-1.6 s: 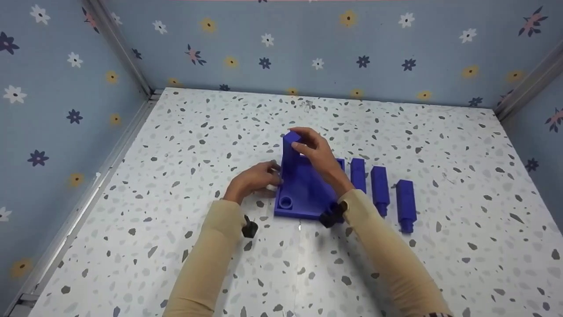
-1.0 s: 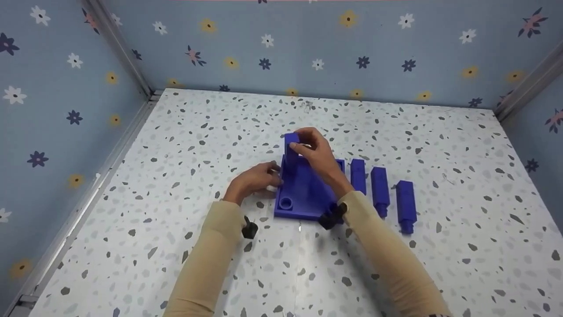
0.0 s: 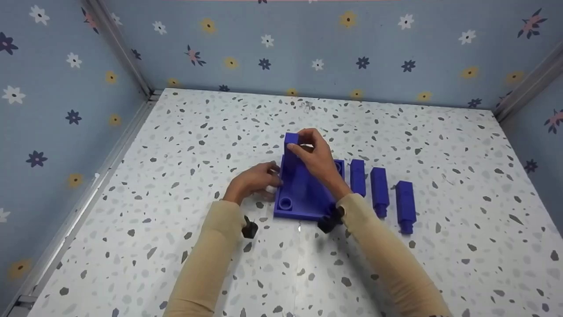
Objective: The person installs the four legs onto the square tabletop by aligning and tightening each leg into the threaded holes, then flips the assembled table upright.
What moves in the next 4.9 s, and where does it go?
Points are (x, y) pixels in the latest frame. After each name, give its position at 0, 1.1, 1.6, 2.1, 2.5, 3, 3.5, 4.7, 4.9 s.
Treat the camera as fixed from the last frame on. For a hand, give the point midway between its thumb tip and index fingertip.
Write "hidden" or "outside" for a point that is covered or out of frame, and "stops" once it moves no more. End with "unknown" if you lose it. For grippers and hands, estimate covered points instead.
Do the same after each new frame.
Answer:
right hand: (286, 136) (286, 135) (286, 136) (289, 135) (301, 136) (318, 140) (333, 147) (368, 169) (371, 170)

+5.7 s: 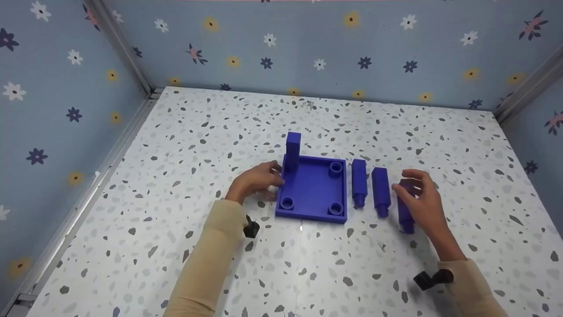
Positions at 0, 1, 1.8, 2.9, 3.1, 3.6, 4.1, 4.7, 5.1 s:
blue square table leg: (406, 207) (406, 207) (407, 207) (412, 205) (411, 203) (403, 197) (391, 191) (383, 183) (372, 176)
right hand: (393, 174) (407, 184) (404, 187) (410, 189) (408, 188) (401, 180) (390, 175) (382, 165) (372, 160)

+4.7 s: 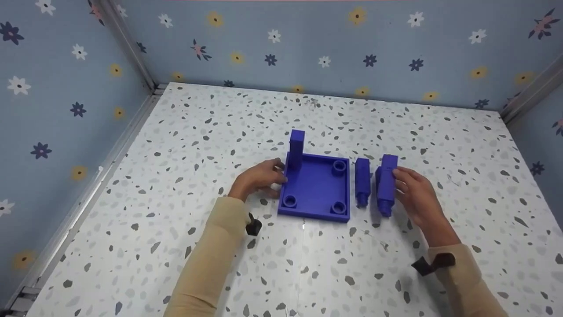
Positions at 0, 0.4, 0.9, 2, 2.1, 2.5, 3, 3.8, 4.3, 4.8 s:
blue square table leg: (387, 182) (377, 176) (370, 169) (356, 152) (354, 151) (350, 147) (347, 148) (345, 151) stops
right hand: (386, 165) (377, 159) (371, 151) (358, 136) (356, 135) (354, 134) (351, 136) (346, 141) (347, 143) (350, 137)

